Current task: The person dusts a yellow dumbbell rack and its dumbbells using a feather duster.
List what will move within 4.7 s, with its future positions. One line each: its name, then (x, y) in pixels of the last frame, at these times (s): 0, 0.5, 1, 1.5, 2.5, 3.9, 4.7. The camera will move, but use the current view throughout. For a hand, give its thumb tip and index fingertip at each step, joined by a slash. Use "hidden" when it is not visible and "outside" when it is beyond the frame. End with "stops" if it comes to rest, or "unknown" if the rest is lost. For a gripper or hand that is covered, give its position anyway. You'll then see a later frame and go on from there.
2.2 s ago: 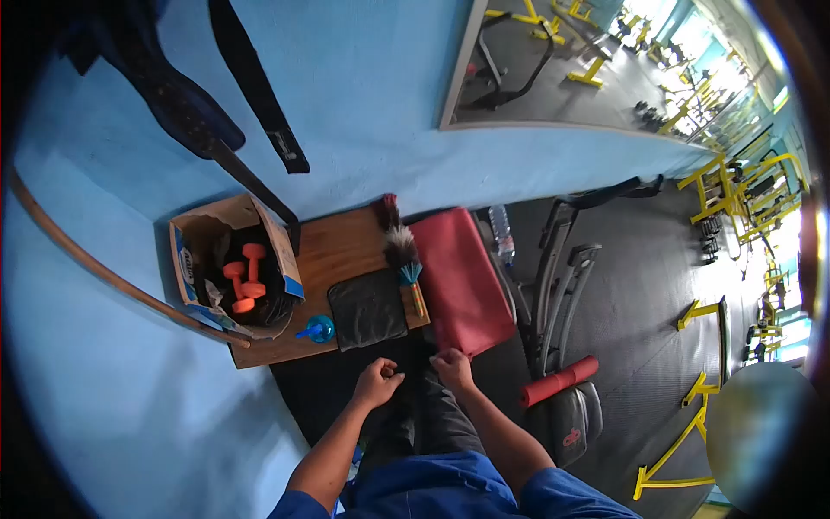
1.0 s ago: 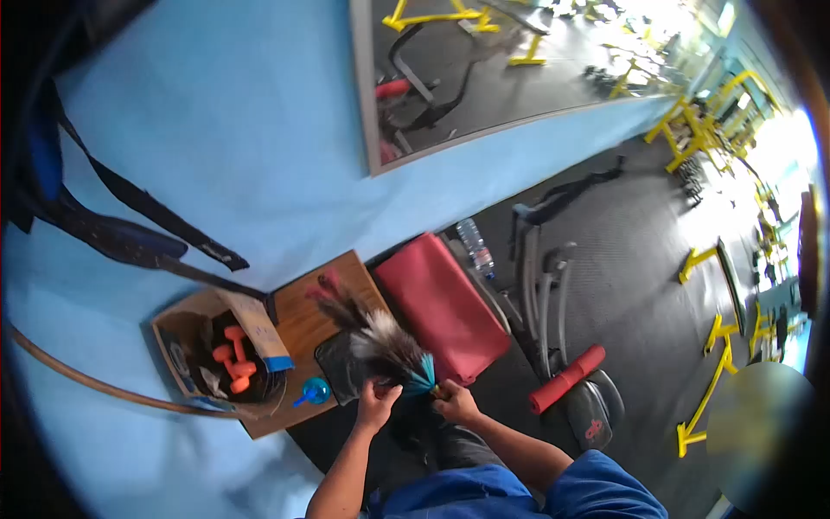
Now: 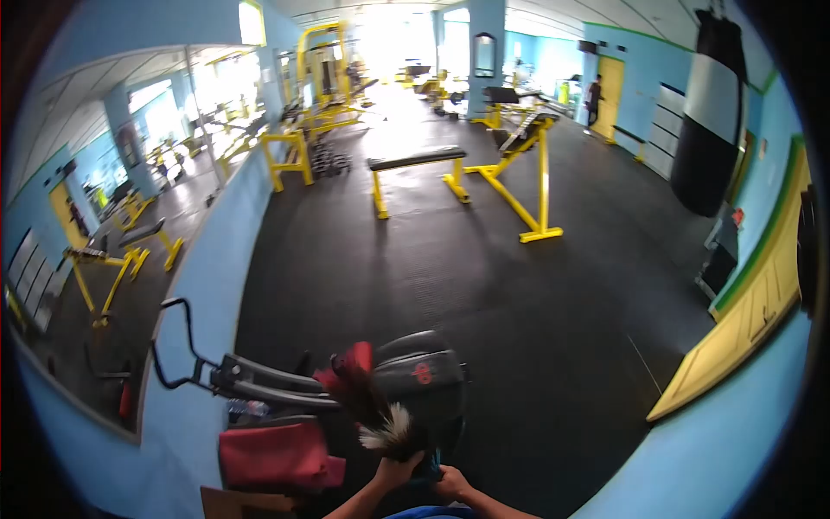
feather duster with teal collar: (393, 433) (561, 353) (549, 251) (494, 203) (395, 149) (341, 121) (336, 113)
left hand: (422, 454)/(420, 448) (569, 375)/(563, 374) (555, 261)/(551, 259) (487, 202)/(484, 205) (391, 154)/(390, 152) (327, 124)/(324, 125) (325, 118)/(322, 119)
right hand: (427, 482)/(428, 474) (570, 406)/(569, 404) (562, 304)/(561, 305) (519, 239)/(517, 242) (419, 165)/(418, 165) (356, 131)/(357, 131) (347, 119)/(349, 119)

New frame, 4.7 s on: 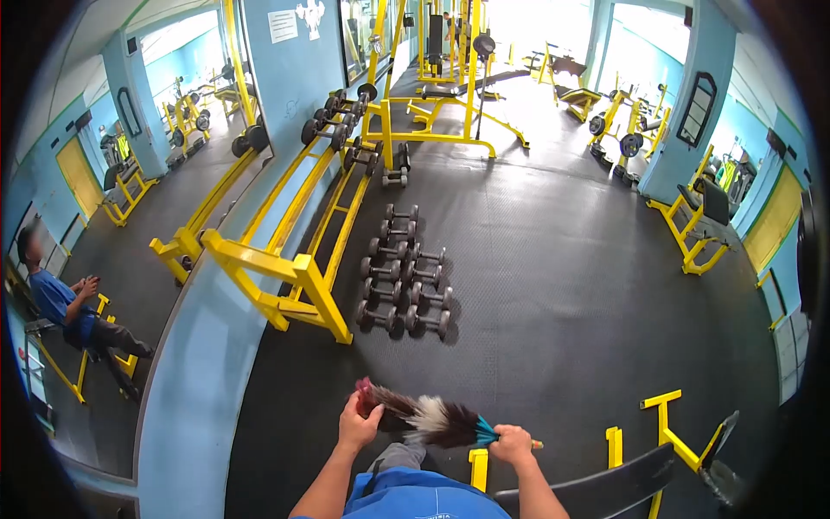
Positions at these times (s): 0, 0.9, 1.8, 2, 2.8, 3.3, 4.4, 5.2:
feather duster with teal collar: (445, 422) (430, 223) (300, 225) (289, 232) (231, 214) (243, 220) (264, 219) (315, 238)
left hand: (381, 403)/(366, 386) (395, 223)/(382, 220) (285, 252)/(277, 262) (280, 256)/(274, 268) (288, 240)/(276, 247) (293, 246)/(267, 250) stops
right hand: (491, 440)/(497, 438) (472, 236)/(476, 236) (316, 207)/(326, 204) (306, 215)/(313, 212) (249, 194)/(251, 194) (250, 202)/(252, 202) (289, 218)/(289, 220) (345, 223)/(339, 228)

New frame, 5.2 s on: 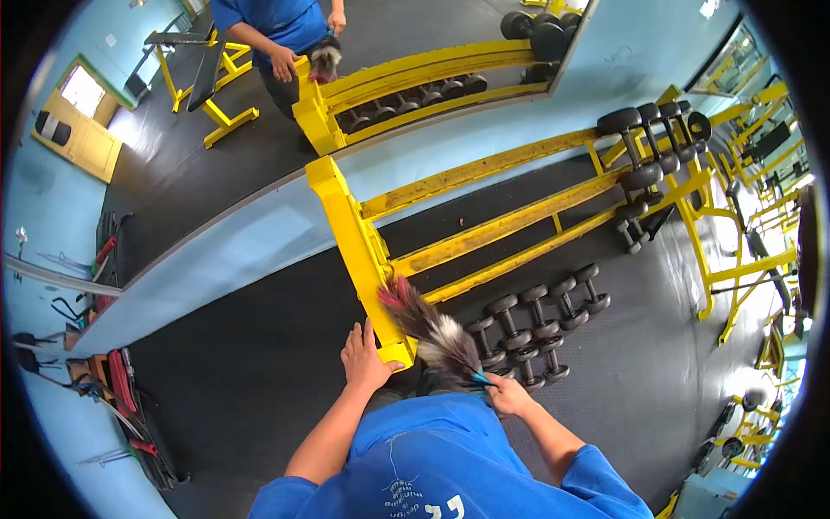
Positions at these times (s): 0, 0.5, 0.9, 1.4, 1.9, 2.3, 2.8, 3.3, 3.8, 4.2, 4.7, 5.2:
feather duster with teal collar: (447, 345) (439, 358) (432, 370) (432, 366) (432, 357) (446, 351) (432, 300) (440, 303) (428, 279) (408, 260) (394, 246) (384, 249)
left hand: (401, 365)/(367, 320) (416, 374)/(416, 337) (411, 380)/(416, 335) (427, 362)/(429, 341) (434, 356)/(438, 335) (434, 352)/(438, 334) (435, 348)/(433, 329) stops
right hand: (489, 389)/(481, 376) (476, 396)/(471, 386) (451, 413)/(449, 401) (443, 410)/(444, 398) (449, 400)/(447, 389) (464, 381)/(462, 378) (462, 298)/(460, 300) (466, 295)/(462, 295) (458, 284)/(453, 281) (443, 278)/(439, 276) (417, 282)/(415, 273) (406, 293)/(403, 286)

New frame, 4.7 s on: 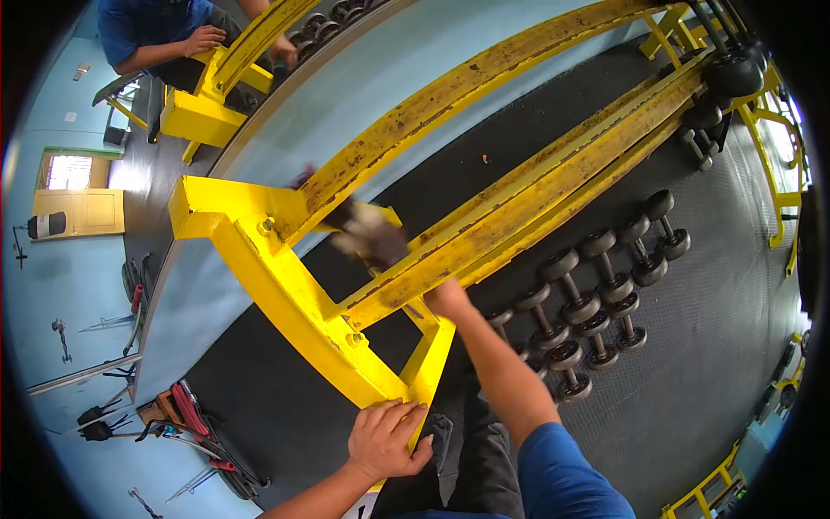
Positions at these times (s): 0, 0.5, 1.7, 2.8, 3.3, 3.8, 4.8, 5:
feather duster with teal collar: (376, 240) (354, 256) (388, 234) (482, 274) (458, 313) (443, 301) (468, 331) (532, 315)
right hand: (422, 285)/(416, 272) (401, 317)/(398, 302) (440, 254)/(443, 234) (499, 324)/(498, 320) (484, 354)/(483, 347) (471, 341)/(470, 324) (501, 374)/(498, 355) (533, 373)/(539, 348)

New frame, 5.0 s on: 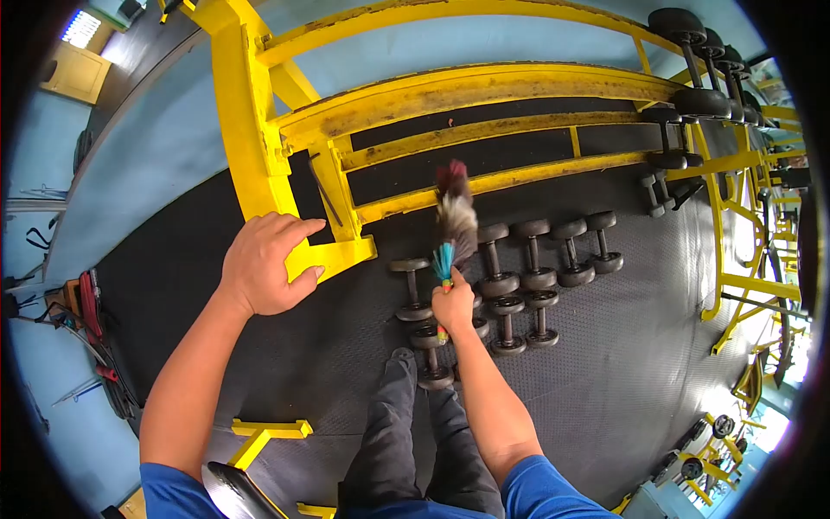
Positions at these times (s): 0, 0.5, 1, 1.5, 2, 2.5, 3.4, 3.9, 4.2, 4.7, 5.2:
feather duster with teal collar: (454, 228) (459, 170) (501, 147) (495, 168) (435, 171) (435, 183) (598, 132) (626, 138) (621, 148) (631, 138) (625, 138)
left hand: (310, 272)/(317, 228) (310, 267)/(314, 222) (325, 266)/(305, 220) (330, 262)/(327, 201) (322, 261)/(312, 206) (318, 258)/(298, 205) (622, 138)/(621, 83) (654, 131)/(662, 85) (661, 118)/(663, 70) (660, 123)/(661, 70) unknown
right hand: (441, 289)/(452, 269) (468, 222)/(476, 208) (505, 191)/(506, 182) (506, 213)/(504, 198) (458, 222)/(457, 207) (466, 222)/(465, 213) (609, 170)/(604, 163) (627, 174)/(622, 163) (634, 176)/(628, 166) (636, 172)/(634, 163) (638, 170)/(632, 162)

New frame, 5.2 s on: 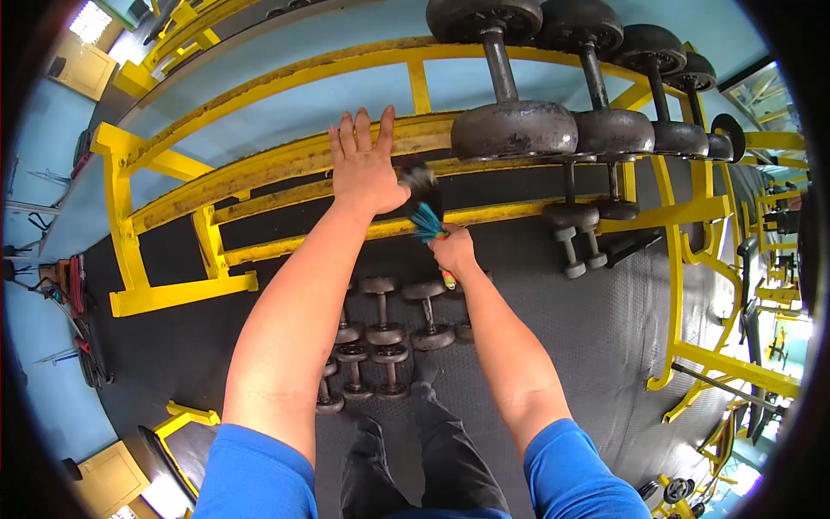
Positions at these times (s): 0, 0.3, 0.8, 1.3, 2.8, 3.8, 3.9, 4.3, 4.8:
feather duster with teal collar: (423, 200) (451, 197) (470, 204) (495, 194) (578, 206) (656, 195) (672, 200) (656, 200) (643, 194)
right hand: (433, 241)/(438, 229) (445, 241)/(451, 229) (474, 249)/(480, 233) (504, 239)/(509, 226) (573, 247)/(574, 235) (664, 239)/(666, 225) (665, 241)/(667, 228) (662, 247)/(659, 234) (650, 234)/(644, 227)

